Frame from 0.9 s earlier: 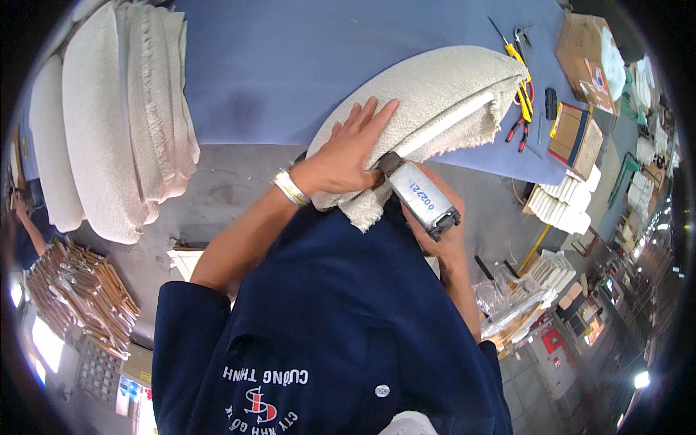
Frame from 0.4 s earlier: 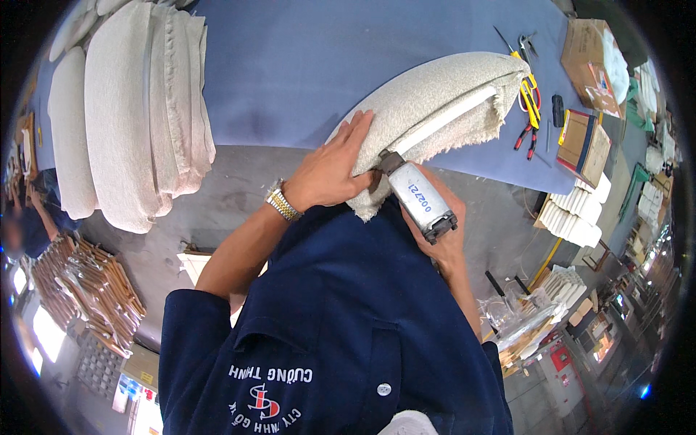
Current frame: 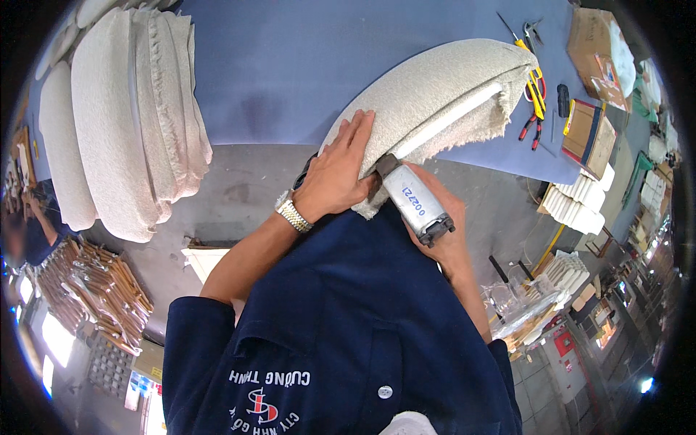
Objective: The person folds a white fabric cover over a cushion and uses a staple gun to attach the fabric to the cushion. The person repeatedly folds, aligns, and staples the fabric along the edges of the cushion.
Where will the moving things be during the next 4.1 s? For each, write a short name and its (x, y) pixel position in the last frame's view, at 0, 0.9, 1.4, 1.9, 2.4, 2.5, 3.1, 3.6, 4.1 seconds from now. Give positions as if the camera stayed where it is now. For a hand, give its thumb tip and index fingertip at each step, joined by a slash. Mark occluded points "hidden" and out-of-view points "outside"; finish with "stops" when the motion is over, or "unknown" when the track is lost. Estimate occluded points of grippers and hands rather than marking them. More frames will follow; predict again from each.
cushion covered in off-white fabric: (435, 102) (431, 98) (432, 104) (428, 102) (421, 113) (422, 113) (427, 115) (451, 70) (421, 63)
silver pneumatic staple gun: (414, 201) (401, 197) (401, 204) (387, 204) (399, 214) (394, 215) (510, 159) (492, 117) (492, 117)
left hand: (366, 175)/(368, 111) (366, 180)/(350, 113) (359, 178)/(354, 119) (351, 179)/(346, 118) (349, 194)/(346, 132) (352, 196)/(346, 137) (360, 184)/(346, 136) (397, 121)/(392, 61) (400, 81)/(394, 26)
right hand: (400, 206)/(407, 165) (390, 200)/(395, 165) (388, 210)/(394, 171) (374, 210)/(376, 170) (385, 221)/(387, 183) (381, 221)/(384, 184) (496, 160)/(510, 150) (589, 358)/(570, 339) (502, 406)/(499, 387)

